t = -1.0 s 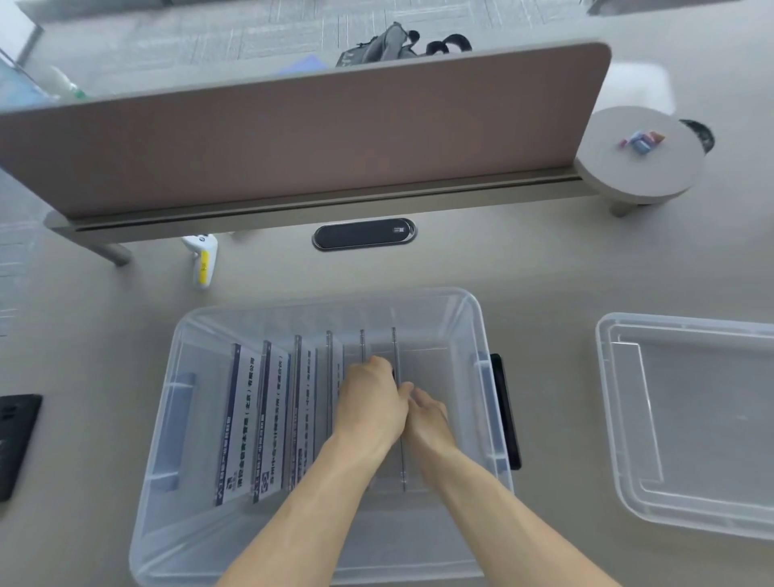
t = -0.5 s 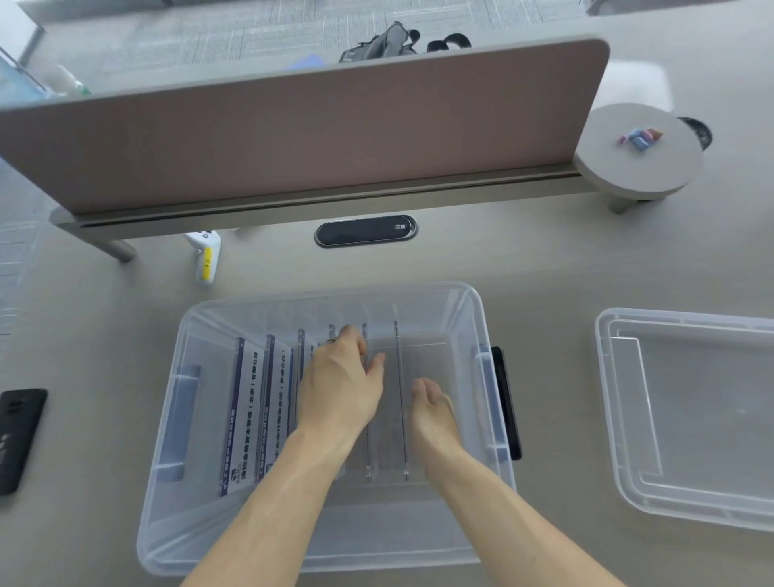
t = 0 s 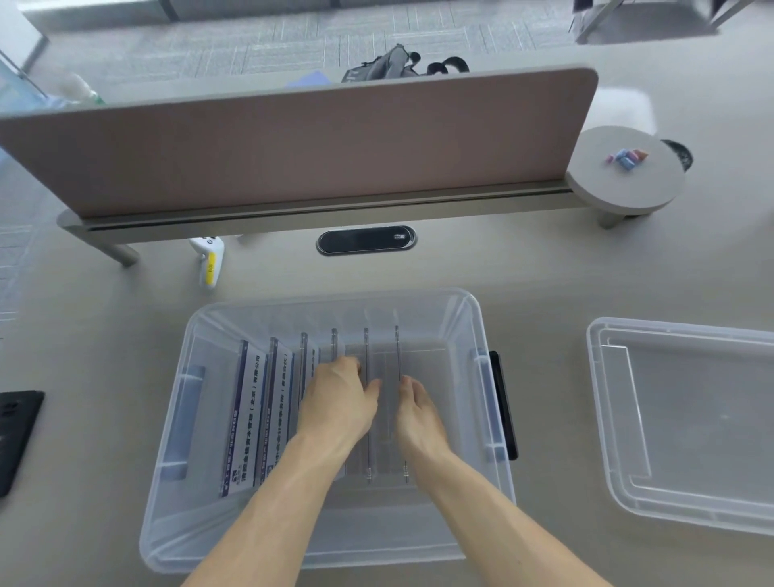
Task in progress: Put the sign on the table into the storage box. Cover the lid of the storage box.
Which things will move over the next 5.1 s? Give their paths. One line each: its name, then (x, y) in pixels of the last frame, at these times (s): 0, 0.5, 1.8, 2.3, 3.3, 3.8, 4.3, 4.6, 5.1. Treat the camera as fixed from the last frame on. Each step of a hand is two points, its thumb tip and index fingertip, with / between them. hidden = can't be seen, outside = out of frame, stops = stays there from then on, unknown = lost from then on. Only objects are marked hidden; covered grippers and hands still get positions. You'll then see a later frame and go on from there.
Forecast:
clear plastic box lid: (711, 424) (711, 424) (707, 425) (718, 407) outside outside (244, 234) (311, 357) (332, 400)
left hand: (378, 374)/(361, 385) (579, 329)/(577, 313) (646, 369)/(595, 367) (634, 356)/(629, 320) outside/(712, 3) outside outside outside/(16, 396) (116, 392)/(125, 403)
right hand: (410, 377)/(408, 371) (586, 339)/(560, 332) outside outside outside outside (691, 225)/(671, 183) (576, 332)/(571, 289) (510, 376)/(513, 338)

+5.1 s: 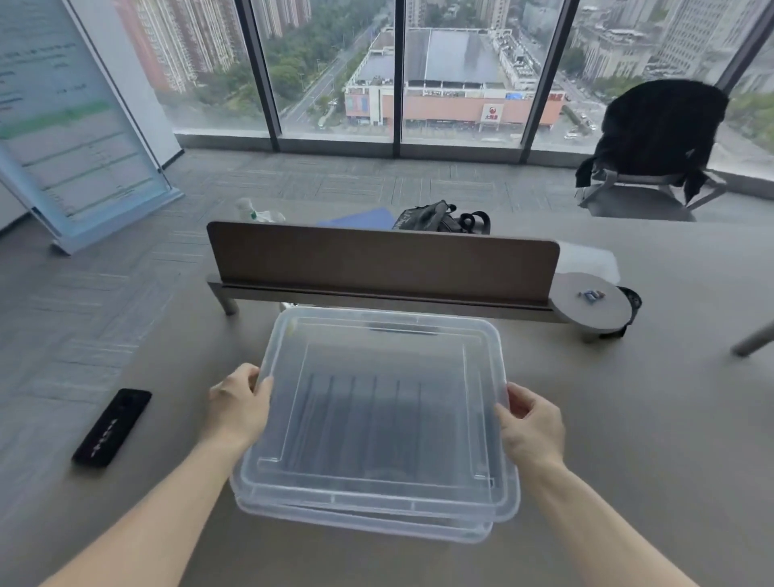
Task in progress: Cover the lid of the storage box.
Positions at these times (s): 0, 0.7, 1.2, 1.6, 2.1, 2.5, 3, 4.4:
clear plastic box lid: (381, 407) (370, 433) stops
left hand: (265, 376)/(264, 385) (270, 404)/(266, 405) (269, 406)/(265, 402) (343, 415)/(331, 373) (283, 388)/(253, 396) (287, 389)/(267, 410) (277, 394)/(267, 397) (365, 421)/(365, 382)
right hand: (489, 404)/(493, 384) (474, 437)/(468, 422) (475, 437)/(482, 419) (404, 431)/(420, 388) (458, 414)/(509, 421) (458, 417)/(477, 434) (468, 423)/(485, 419) (374, 426)/(387, 392)

